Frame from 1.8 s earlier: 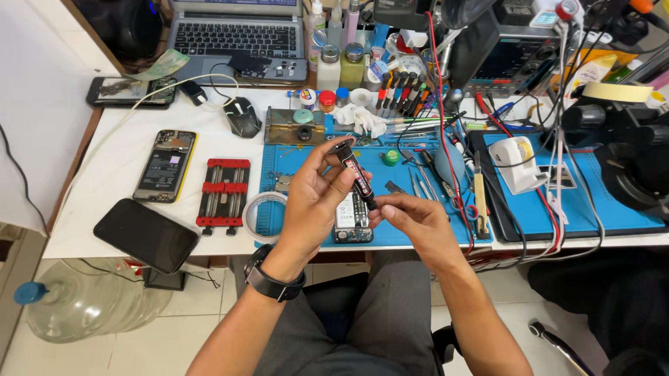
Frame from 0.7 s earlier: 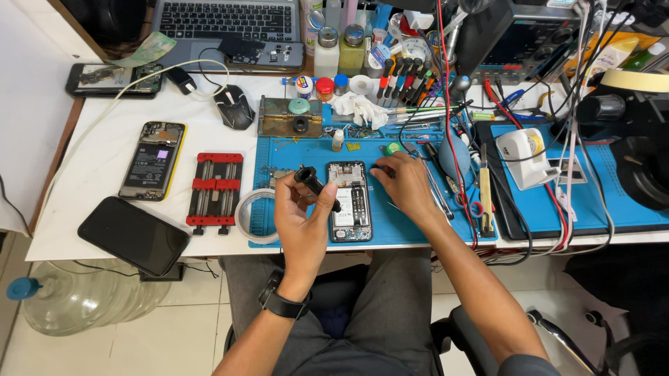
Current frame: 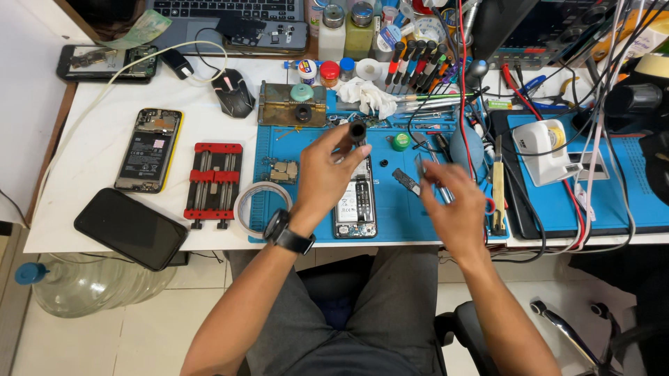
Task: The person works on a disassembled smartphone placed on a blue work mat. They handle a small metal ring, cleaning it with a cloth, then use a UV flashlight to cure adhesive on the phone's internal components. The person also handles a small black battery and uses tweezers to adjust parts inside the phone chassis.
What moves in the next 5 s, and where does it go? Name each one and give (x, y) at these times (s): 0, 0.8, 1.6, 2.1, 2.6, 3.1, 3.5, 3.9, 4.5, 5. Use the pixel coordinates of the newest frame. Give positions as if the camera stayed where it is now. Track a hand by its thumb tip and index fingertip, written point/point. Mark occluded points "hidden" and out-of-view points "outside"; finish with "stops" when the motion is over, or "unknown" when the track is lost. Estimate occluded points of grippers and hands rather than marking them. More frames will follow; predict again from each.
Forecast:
black adhesive syringe tube: (350, 140) (368, 111) (365, 108) (365, 108) (365, 108) (363, 107) (363, 106) (363, 110) (280, 136) (304, 181)
metal tweezers: (422, 170) hidden hidden hidden hidden hidden hidden (426, 84) (403, 209) (403, 209)
left hand: (366, 146)/(361, 124) (375, 123)/(367, 109) (371, 121)/(361, 116) (370, 120)/(363, 116) (370, 119)/(363, 115) (367, 117)/(361, 116) (368, 115)/(360, 116) (369, 119)/(362, 103) (276, 142)/(265, 133) (296, 182)/(291, 174)
right hand: (422, 180)/(422, 162) (373, 88)/(374, 82) (372, 91)/(373, 87) (372, 90)/(374, 90) (372, 90)/(373, 90) (371, 90)/(372, 91) (369, 89)/(371, 89) (448, 68)/(452, 78) (395, 187)/(405, 189) (383, 169)/(387, 146)

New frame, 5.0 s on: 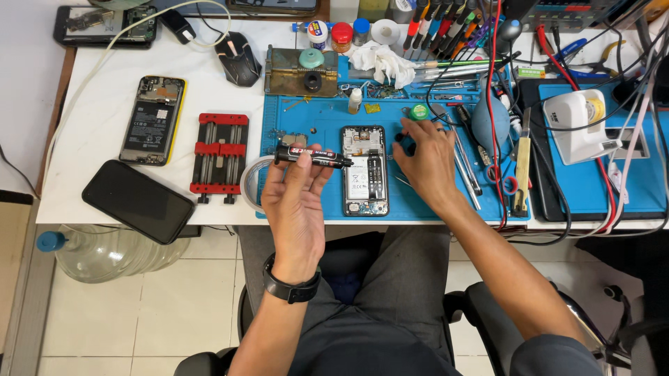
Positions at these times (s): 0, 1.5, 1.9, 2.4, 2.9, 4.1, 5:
black adhesive syringe tube: (313, 157) (346, 171) (357, 181) (366, 138) outside (387, 26) (387, 26)
small black syringe cap: (399, 137) (391, 186) (399, 198) (409, 147) hidden hidden hidden
left hand: (304, 158)/(299, 149) (338, 174)/(329, 158) (351, 184)/(342, 166) (380, 139)/(365, 114) (391, 6)/outside (412, 201)/(411, 200) (360, 231)/(357, 239)
right hand: (397, 144)/(402, 120) (385, 188)/(394, 164) (408, 197)/(413, 162) (464, 166)/(444, 139) (569, 153)/(586, 145) (413, 214)/(414, 215) (371, 252)/(370, 242)

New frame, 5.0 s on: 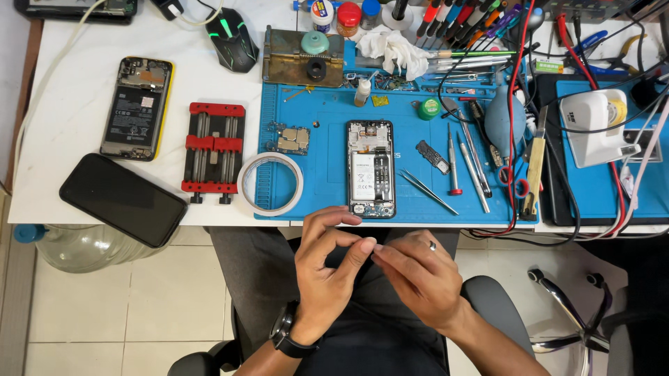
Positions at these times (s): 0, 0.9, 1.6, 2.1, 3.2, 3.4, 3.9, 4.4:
left hand: (370, 239)/(366, 247) (353, 204)/(353, 207) (355, 202)/(352, 204) (354, 203)/(351, 205) (374, 188)/(363, 193) (375, 188)/(362, 190) (374, 188)/(366, 188) (375, 187)/(366, 187)
right hand: (380, 258)/(379, 249) (408, 103)/(405, 103) (403, 100)/(401, 102) (404, 99)/(402, 101) (408, 223)/(409, 222) (404, 225)/(406, 223) (397, 223)/(400, 220) (396, 223)/(398, 220)

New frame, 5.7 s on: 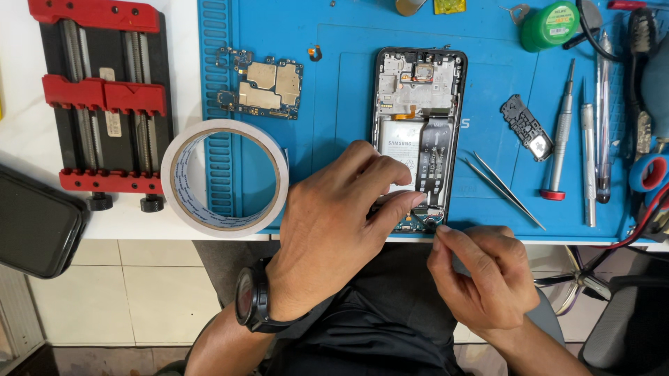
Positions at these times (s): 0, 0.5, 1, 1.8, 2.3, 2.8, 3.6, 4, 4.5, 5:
thin dark wire applicator: (434, 225) (434, 225) (434, 223) (435, 225) (437, 225) (436, 225) (438, 225) (440, 226) (562, 251) (578, 119)
right hand: (440, 230)/(447, 231) (441, 230)/(447, 231) (441, 228)/(447, 230) (441, 231)/(448, 232) (444, 233)/(450, 233) (442, 232)/(449, 231) (443, 233)/(450, 231) (445, 235)/(451, 232) (610, 286)/(607, 273) (602, 142)/(604, 122)

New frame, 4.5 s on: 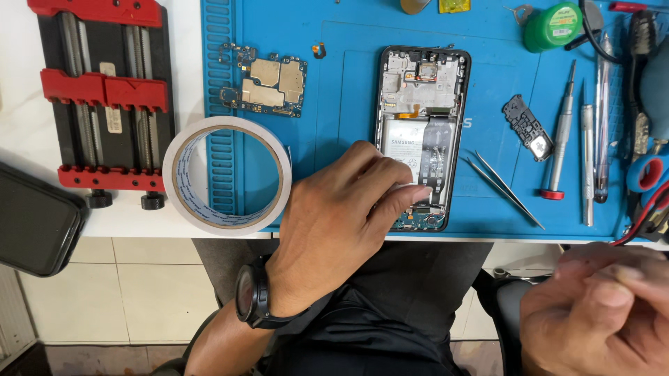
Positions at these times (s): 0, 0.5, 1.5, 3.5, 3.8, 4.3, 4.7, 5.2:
thin dark wire applicator: (563, 251) (581, 118) (483, 37) stops
silver UV flashlight: hidden hidden hidden hidden (500, 219) (467, 226) (482, 236) (477, 234)
left hand: (421, 187)/(402, 190) (420, 194)/(401, 190) (415, 181)/(399, 182) (387, 184)/(399, 165) (385, 194)/(399, 177) (379, 193)/(394, 177) (382, 188)/(388, 176) (385, 193)/(394, 179)
right hand: (611, 285)/(608, 273) (608, 143)/(609, 123) outside unknown

